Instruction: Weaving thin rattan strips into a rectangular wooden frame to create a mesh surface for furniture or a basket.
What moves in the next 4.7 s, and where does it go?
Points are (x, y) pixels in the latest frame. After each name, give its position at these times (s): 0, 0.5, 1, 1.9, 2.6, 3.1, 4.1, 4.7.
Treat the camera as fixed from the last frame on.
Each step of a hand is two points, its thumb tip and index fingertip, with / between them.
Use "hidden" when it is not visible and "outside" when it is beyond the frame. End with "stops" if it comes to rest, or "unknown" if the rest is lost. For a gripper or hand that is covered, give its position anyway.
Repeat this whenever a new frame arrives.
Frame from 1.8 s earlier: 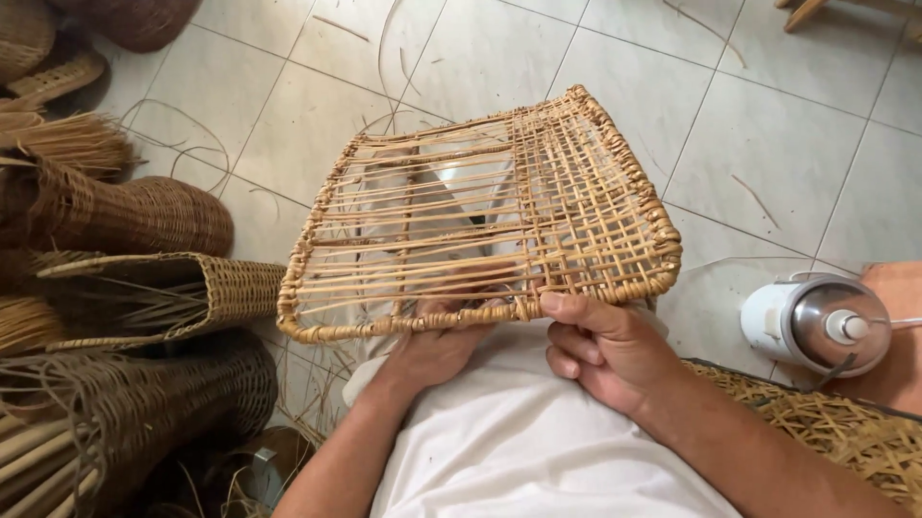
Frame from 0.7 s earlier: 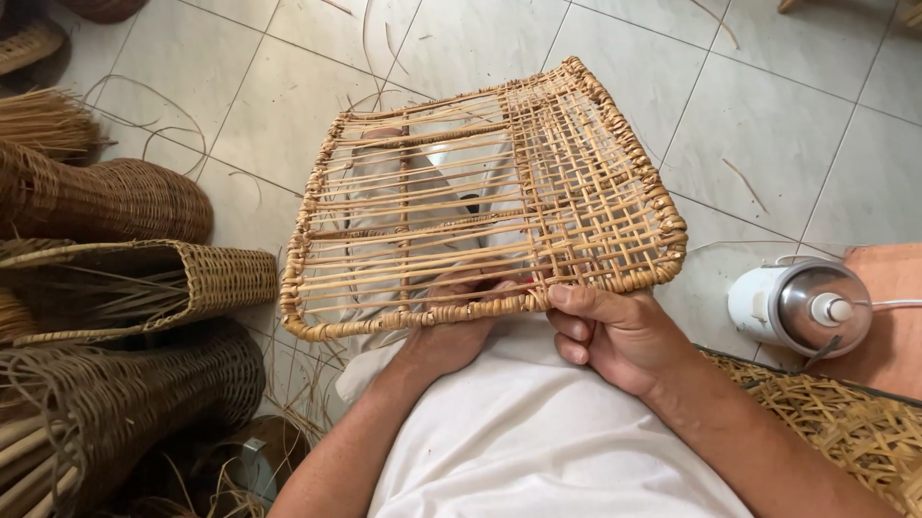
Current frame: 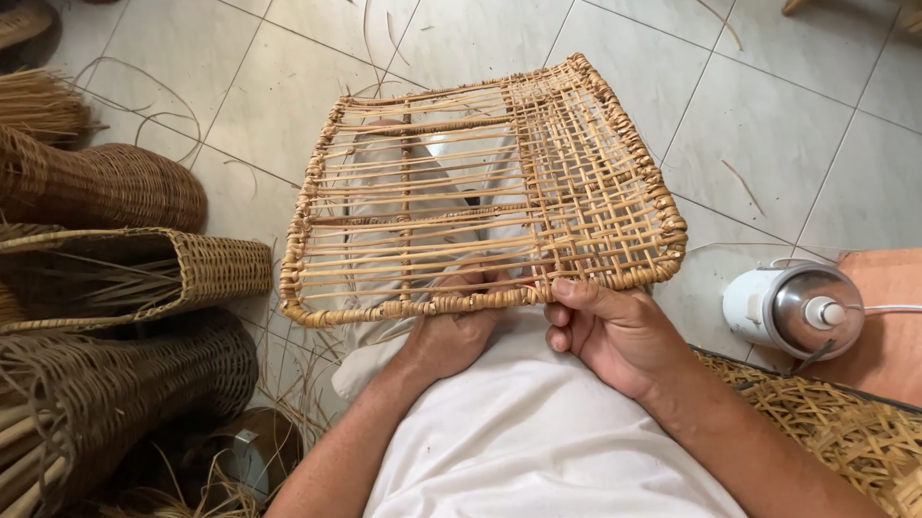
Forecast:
partly woven rattan frame: (483, 196) (479, 194) (479, 194) (474, 211) (332, 16) (324, 19) (347, 35) (350, 34)
long thin rattan strip: hidden hidden hidden hidden (471, 2) outside outside outside
left hand: (508, 292)/(510, 301) (509, 305)/(514, 305) (512, 294)/(512, 303) (513, 341)/(528, 337) (447, 49)/(468, 78) outside/(484, 6) outside outside
right hand: (565, 281)/(553, 290) (566, 274)/(550, 286) (562, 273)/(558, 288) (593, 293)/(562, 292) outside outside outside outside

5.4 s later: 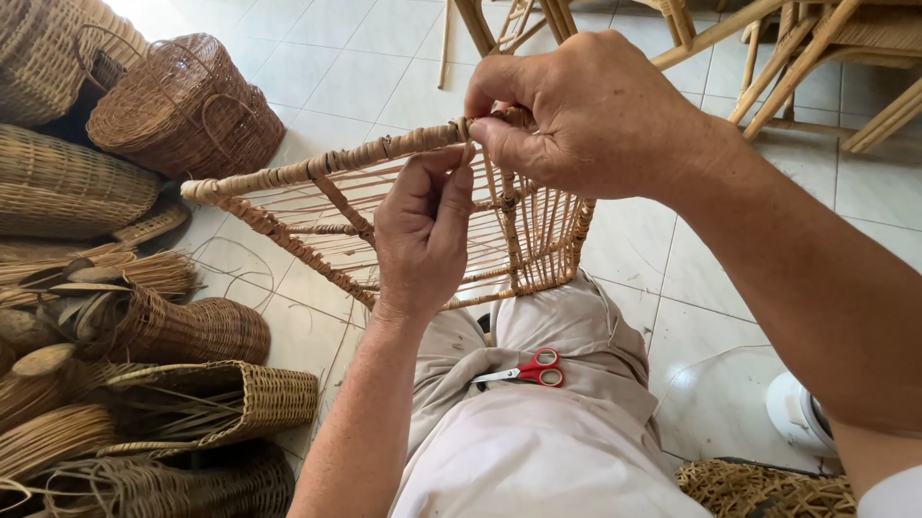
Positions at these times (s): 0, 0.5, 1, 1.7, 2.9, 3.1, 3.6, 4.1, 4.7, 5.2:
partly woven rattan frame: (411, 213) (407, 214) (425, 210) (432, 187) (407, 240) (401, 261) (469, 333) (491, 365) (487, 317) (478, 299)
long thin rattan strip: (468, 147) (472, 162) (457, 136) (448, 94) (497, 217) (159, 422) (143, 460) (248, 451) (272, 430) (282, 446)
left hand: (467, 176)/(473, 166) (471, 189)/(477, 192) (454, 167)/(461, 165) (447, 121)/(453, 127) (496, 247)/(498, 235) (495, 238)/(485, 240) (524, 355)/(500, 367) (546, 451)/(549, 430) (537, 380)/(535, 371) (539, 371)/(522, 378)
right hand: (488, 133)/(486, 122) (477, 135)/(470, 125) (509, 116)/(469, 100) (516, 95)/(447, 43) (503, 173)/(491, 155) (518, 220)/(502, 199) (711, 332)/(700, 237) (647, 300)/(606, 293) (588, 370)/(553, 381) (574, 370)/(549, 378)

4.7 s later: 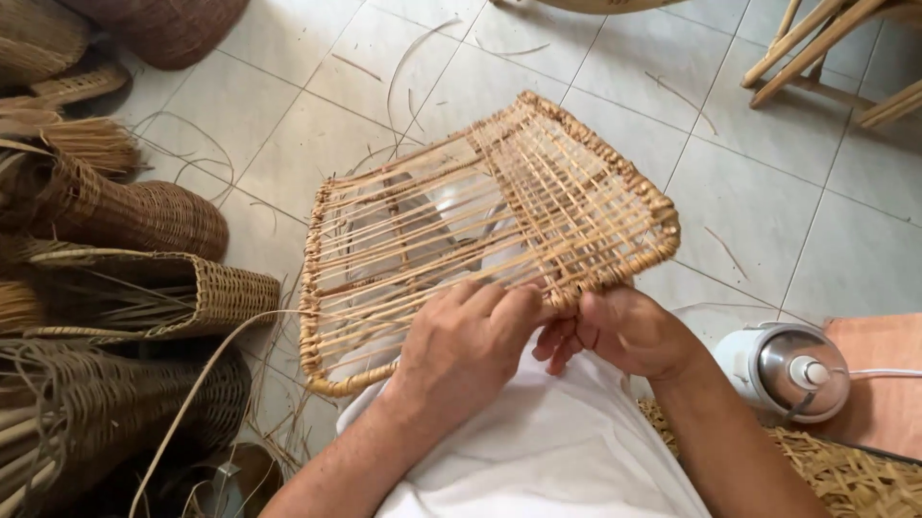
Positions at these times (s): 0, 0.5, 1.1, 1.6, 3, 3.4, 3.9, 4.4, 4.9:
partly woven rattan frame: (483, 237) (471, 215) (459, 232) (463, 225) (466, 218) (464, 222) stops
long thin rattan strip: (223, 345) (240, 357) (284, 310) (277, 340) (254, 304) (261, 290) (231, 434) (223, 400) (197, 429)
left hand: (532, 314)/(532, 305) (531, 302)/(510, 307) (497, 280)/(480, 286) (500, 294)/(479, 298) (508, 298)/(496, 295) (497, 298)/(485, 292) (455, 347)/(445, 344) (452, 342)/(453, 341) (451, 356)/(451, 346)
right hand: (584, 306)/(543, 313) (564, 301)/(536, 307) (541, 318)/(529, 325) (542, 345)/(531, 328) (552, 328)/(540, 327) (542, 320)/(539, 330) stops

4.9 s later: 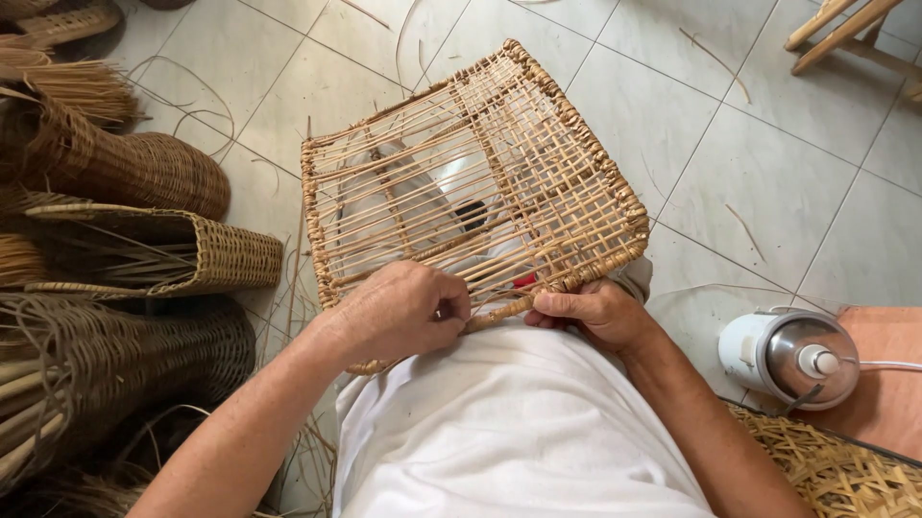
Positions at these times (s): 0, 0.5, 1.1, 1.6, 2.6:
long thin rattan strip: (180, 409) (145, 472) (112, 503) (302, 425) (307, 464)
left hand: (450, 335)/(451, 323) (448, 304)/(453, 294) (455, 311)/(437, 305) (456, 317)/(457, 310) (468, 324)/(465, 312)

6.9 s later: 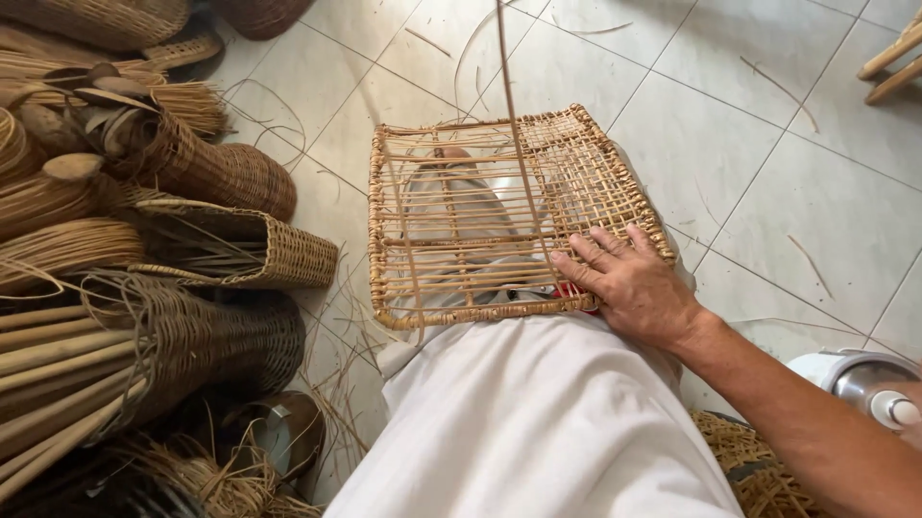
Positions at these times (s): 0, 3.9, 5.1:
partly woven rattan frame: (511, 219) (496, 226) (496, 205)
long thin rattan strip: (511, 115) (410, 331) (351, 355)
left hand: (246, 69)/(213, 29) (510, 428)/(540, 426) (542, 272)/(537, 257)
right hand: (597, 285)/(549, 256) (576, 297)/(550, 255) (721, 205)/(702, 225)

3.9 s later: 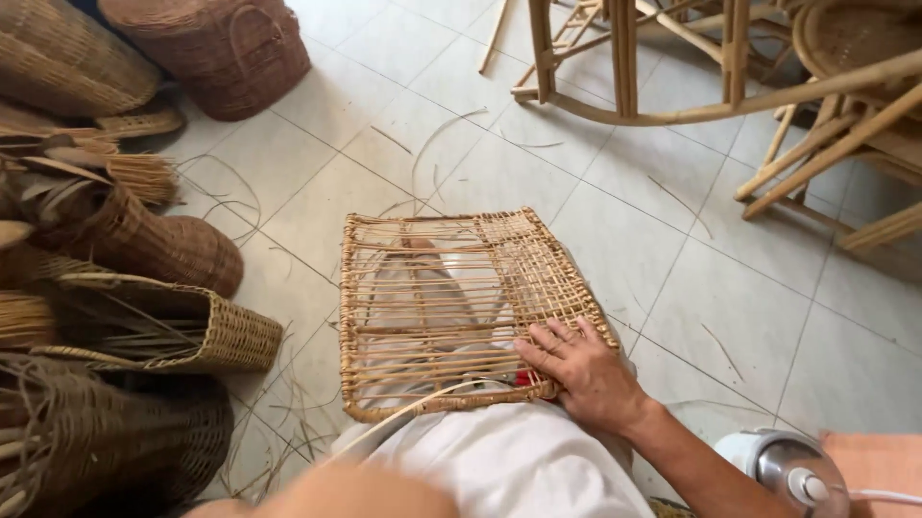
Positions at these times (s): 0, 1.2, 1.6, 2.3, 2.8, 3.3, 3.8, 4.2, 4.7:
partly woven rattan frame: (468, 312) (472, 296) (463, 298) (461, 293) stops
long thin rattan strip: (396, 417) (326, 442) (491, 380) (279, 396) (299, 407) (287, 394) (258, 432) (278, 415) (284, 427)
left hand: (493, 516)/(519, 513) (513, 358)/(508, 345) (488, 372)/(485, 363) (486, 384)/(465, 381) (506, 393)/(478, 377) (507, 364)/(491, 356) (502, 363)/(487, 362) (512, 366)/(507, 352) (514, 370)/(506, 361)
right hand: (541, 382)/(517, 342) (659, 303)/(645, 319) (550, 338)/(523, 331) (547, 338)/(520, 359) (539, 342)/(511, 362) (546, 337)/(515, 362) (523, 382)/(515, 367) (511, 387)/(519, 376) (513, 387)/(518, 376)

